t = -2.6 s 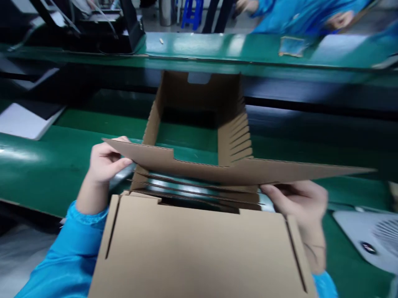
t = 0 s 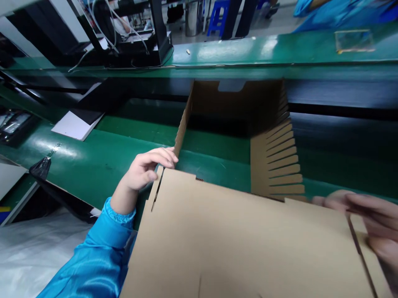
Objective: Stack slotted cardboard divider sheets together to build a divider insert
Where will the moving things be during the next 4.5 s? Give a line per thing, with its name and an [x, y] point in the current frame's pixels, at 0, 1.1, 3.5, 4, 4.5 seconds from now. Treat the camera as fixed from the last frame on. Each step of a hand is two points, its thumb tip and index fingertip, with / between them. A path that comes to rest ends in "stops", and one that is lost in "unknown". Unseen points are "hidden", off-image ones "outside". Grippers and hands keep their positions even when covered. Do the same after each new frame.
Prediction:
stack of cardboard divider sheets: [243, 252] [233, 279] stops
cardboard divider sheet: [243, 248] [237, 180] hidden [230, 185] [230, 185]
cardboard divider sheet: hidden hidden [257, 211] [253, 150] [247, 161]
left hand: [155, 182]/[171, 168] [167, 164]/[166, 160] [169, 160]/[168, 155] [170, 152]/[166, 155] [169, 151]/[165, 155]
right hand: [349, 228]/[334, 210] [306, 202]/[311, 197] [325, 201]/[308, 193] [303, 193]/[309, 191] [303, 187]/[303, 191]

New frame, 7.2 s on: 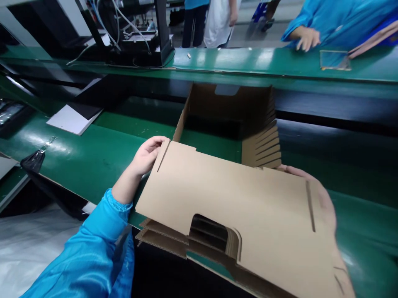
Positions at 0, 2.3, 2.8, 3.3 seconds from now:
stack of cardboard divider sheets: [230, 215] [224, 245] stops
cardboard divider sheet: hidden [242, 178] [243, 176] [235, 185]
left hand: [164, 148]/[166, 143] [162, 167]/[160, 163] stops

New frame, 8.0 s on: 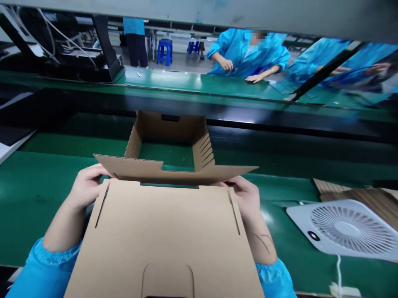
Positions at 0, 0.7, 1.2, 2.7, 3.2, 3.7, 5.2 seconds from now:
cardboard divider sheet: [174, 176] [171, 177] [172, 178] [170, 189] stops
cardboard divider sheet: hidden hidden hidden [181, 245] [180, 206] [183, 159] [172, 181]
right hand: [218, 181]/[217, 183] [217, 181]/[216, 181] [238, 189]/[226, 186] [237, 209]/[222, 187] [218, 178]/[221, 171] unknown

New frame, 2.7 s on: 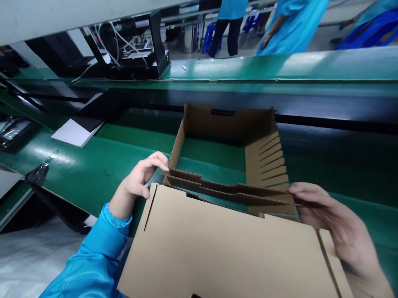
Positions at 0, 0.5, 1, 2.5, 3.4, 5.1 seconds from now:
cardboard divider sheet: [227, 252] [229, 211] [239, 158] [222, 181] stops
cardboard divider sheet: hidden hidden hidden [228, 246] [242, 154] [220, 172]
left hand: [141, 200]/[162, 172] [163, 161]/[165, 157] [170, 167]/[165, 165] [146, 195]/[174, 153] [167, 154]/[165, 155] [170, 168]/[168, 169]
right hand: [331, 241]/[297, 203] [290, 189]/[295, 182] unknown

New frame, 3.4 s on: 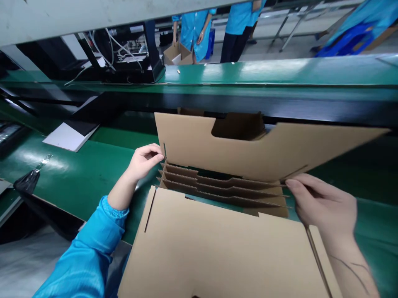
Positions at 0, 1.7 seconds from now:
slotted cardboard frame: [233, 128] [216, 162]
cardboard divider sheet: [236, 156] [216, 174]
left hand: [164, 157]/[162, 158] [167, 171]/[166, 172]
right hand: [283, 181]/[283, 183] [254, 193]/[254, 192]

